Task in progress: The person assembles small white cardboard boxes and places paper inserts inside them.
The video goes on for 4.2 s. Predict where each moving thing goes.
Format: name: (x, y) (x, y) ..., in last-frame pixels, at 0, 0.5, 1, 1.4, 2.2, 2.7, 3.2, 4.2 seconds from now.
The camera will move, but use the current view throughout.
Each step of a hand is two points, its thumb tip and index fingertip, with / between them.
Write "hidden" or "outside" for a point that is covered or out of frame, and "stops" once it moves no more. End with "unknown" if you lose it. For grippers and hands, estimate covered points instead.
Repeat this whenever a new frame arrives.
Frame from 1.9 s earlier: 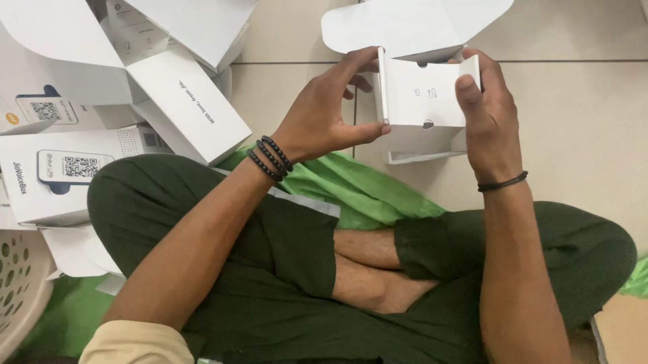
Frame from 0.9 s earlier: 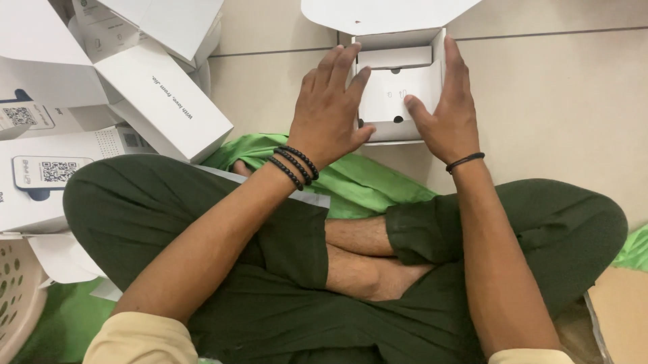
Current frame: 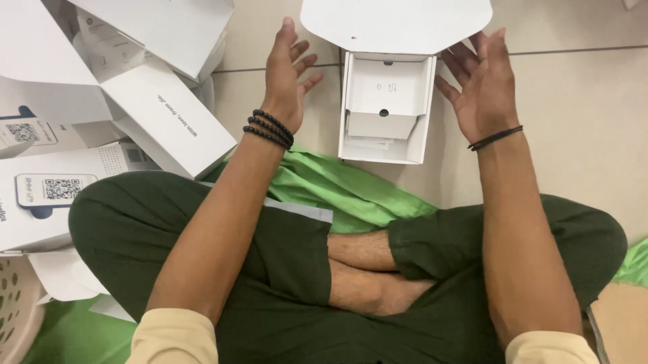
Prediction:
white JioVoiceBox cardboard box: (387, 104) (388, 101) (393, 99) (396, 106) (387, 114) (391, 95) (414, 59) (408, 63)
left hand: (286, 29)/(293, 34) (318, 23)/(346, 5) (311, 27)/(343, 64) (324, 37)/(347, 62) (363, 92)/(340, 68) (343, 60)/(347, 62) (350, 59)/(349, 26) (343, 55)/(350, 23)
right hand: (504, 34)/(470, 24) (504, 28)/(459, 13) (498, 46)/(475, 52) (477, 60)/(458, 63) (412, 106)/(437, 52) (448, 72)/(449, 70) (514, 60)/(474, 10) (503, 74)/(484, 18)

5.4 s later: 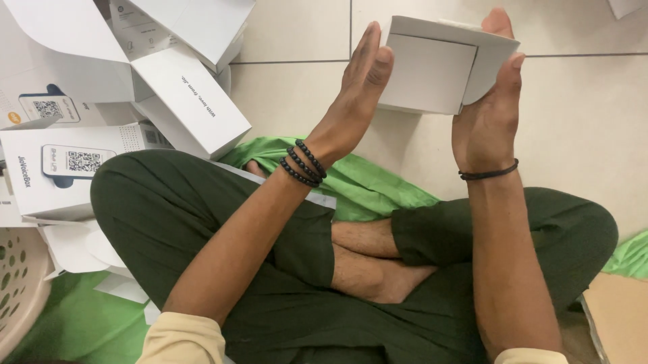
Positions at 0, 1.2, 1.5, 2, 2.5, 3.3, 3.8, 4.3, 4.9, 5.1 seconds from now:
white JioVoiceBox cardboard box: (433, 69) (401, 69) (382, 62) outside hidden hidden hidden hidden hidden hidden
white JioVoiceBox cardboard box: hidden outside outside outside outside (545, 22) (497, 44) (408, 105) (423, 93) (423, 93)
left hand: (380, 70)/(368, 27) (355, 89)/(355, 33) (356, 103)/(350, 75) (342, 72)/(341, 57) (377, 78)/(378, 61) unknown
right hand: (521, 66)/(500, 22) (429, 111)/(455, 36) (406, 110)/(421, 71) (364, 39)/outside (415, 107)/(430, 57) (532, 104)/(578, 76) (515, 96)/(568, 32) (439, 140)/(459, 98) (505, 269)/(564, 238) outside

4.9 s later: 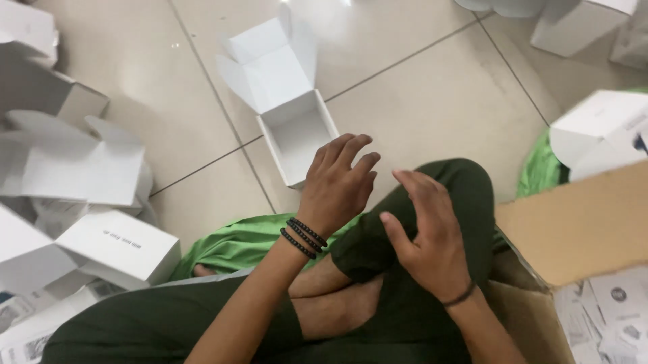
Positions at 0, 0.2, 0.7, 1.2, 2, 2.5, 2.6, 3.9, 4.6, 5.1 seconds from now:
white Jio logo leaflet: hidden hidden hidden hidden outside outside outside (596, 348) stops
left hand: (369, 176)/(374, 157) (466, 192)/(482, 173) outside (629, 296)/(635, 296) outside outside outside outside outside outside
right hand: (386, 213)/(399, 167) (517, 292)/(504, 271) (609, 283)/(647, 270) (584, 285)/(619, 267) outside outside outside outside outside outside

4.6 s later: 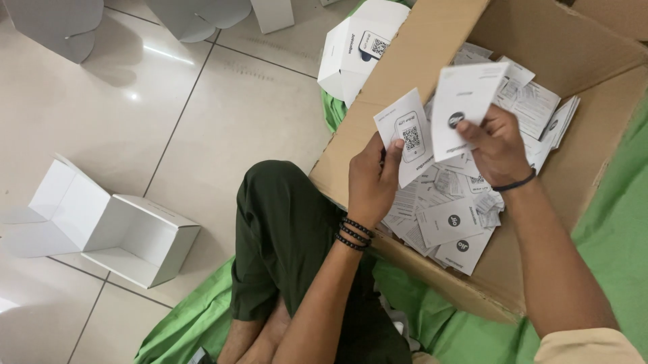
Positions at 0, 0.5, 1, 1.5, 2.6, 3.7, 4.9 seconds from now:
white JioVoiceBox cardboard box: (138, 239) (138, 239) (138, 239) (138, 239) (125, 310) hidden hidden
white Jio logo leaflet: (466, 106) (407, 146) (314, 159) (152, 260) (119, 330) hidden hidden
white QR code leaflet: (407, 136) (393, 117) (285, 130) hidden hidden hidden hidden
small clear plastic packet: hidden hidden (451, 103) (154, 276) (132, 336) hidden hidden
left hand: (401, 140)/(399, 141) (404, 149)/(396, 139) (305, 160)/(300, 141) (170, 266)/(163, 254) (135, 336)/(105, 342) outside outside
right hand: (461, 124)/(454, 114) (501, 115)/(505, 95) (446, 118)/(449, 94) (166, 274)/(136, 264) (122, 326)/(102, 303) outside outside

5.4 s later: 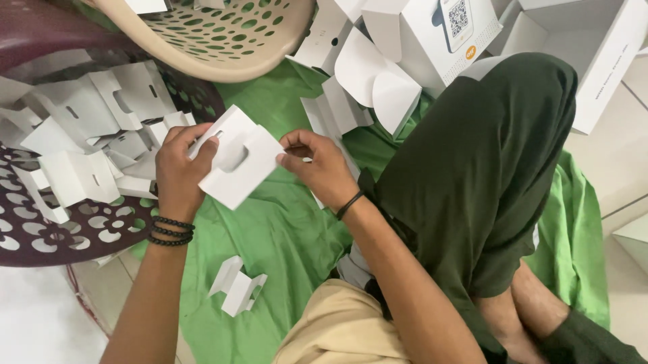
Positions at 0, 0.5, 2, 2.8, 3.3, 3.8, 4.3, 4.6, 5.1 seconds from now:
white JioVoiceBox cardboard box: (634, 243) (634, 243) (634, 243) (634, 243) (634, 243) (634, 243) outside outside outside
folded white cardboard insert with oval cutout: (239, 157) (221, 154) (280, 142) (225, 130) (379, 134) outside outside outside outside
folded white cardboard insert with oval cutout: hidden hidden (289, 186) (306, 143) (309, 230) stops
left hand: (214, 141)/(210, 129) (177, 124)/(170, 111) (258, 145)/(273, 127) (188, 106)/(215, 95) (376, 68)/(383, 68) outside outside outside outside
right hand: (278, 161)/(283, 148) (284, 175)/(286, 166) (279, 161)/(274, 142) (306, 132)/(292, 138) (395, 200)/(434, 142) outside outside outside outside

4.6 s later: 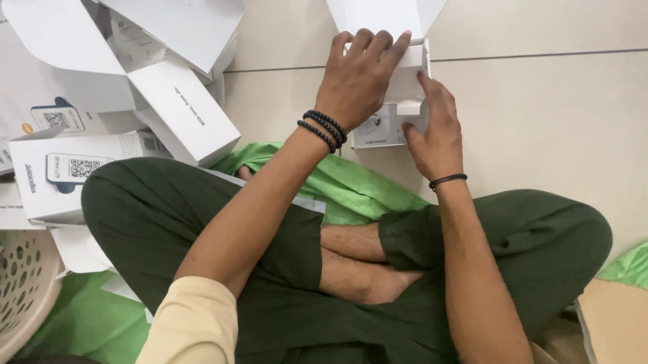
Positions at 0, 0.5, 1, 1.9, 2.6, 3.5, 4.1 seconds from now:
white JioVoiceBox cardboard box: (393, 96) (387, 99) (378, 117) stops
folded white cardboard insert with oval cutout: (405, 81) (391, 97) (371, 113) (371, 113) (371, 113) hidden hidden
white cardboard tray insert with printed icons: hidden hidden hidden outside outside (418, 94) (397, 96)
left hand: (378, 69)/(400, 37) (378, 64)/(393, 38) (281, 112)/(266, 73) (13, 274)/outside outside (360, 138)/(364, 32) (357, 129)/(349, 57)
right hand: (408, 126)/(420, 79) (412, 132)/(426, 81) (362, 115)/(383, 65) (46, 313)/(31, 301) outside (470, 99)/(448, 44) (425, 91)/(433, 60)

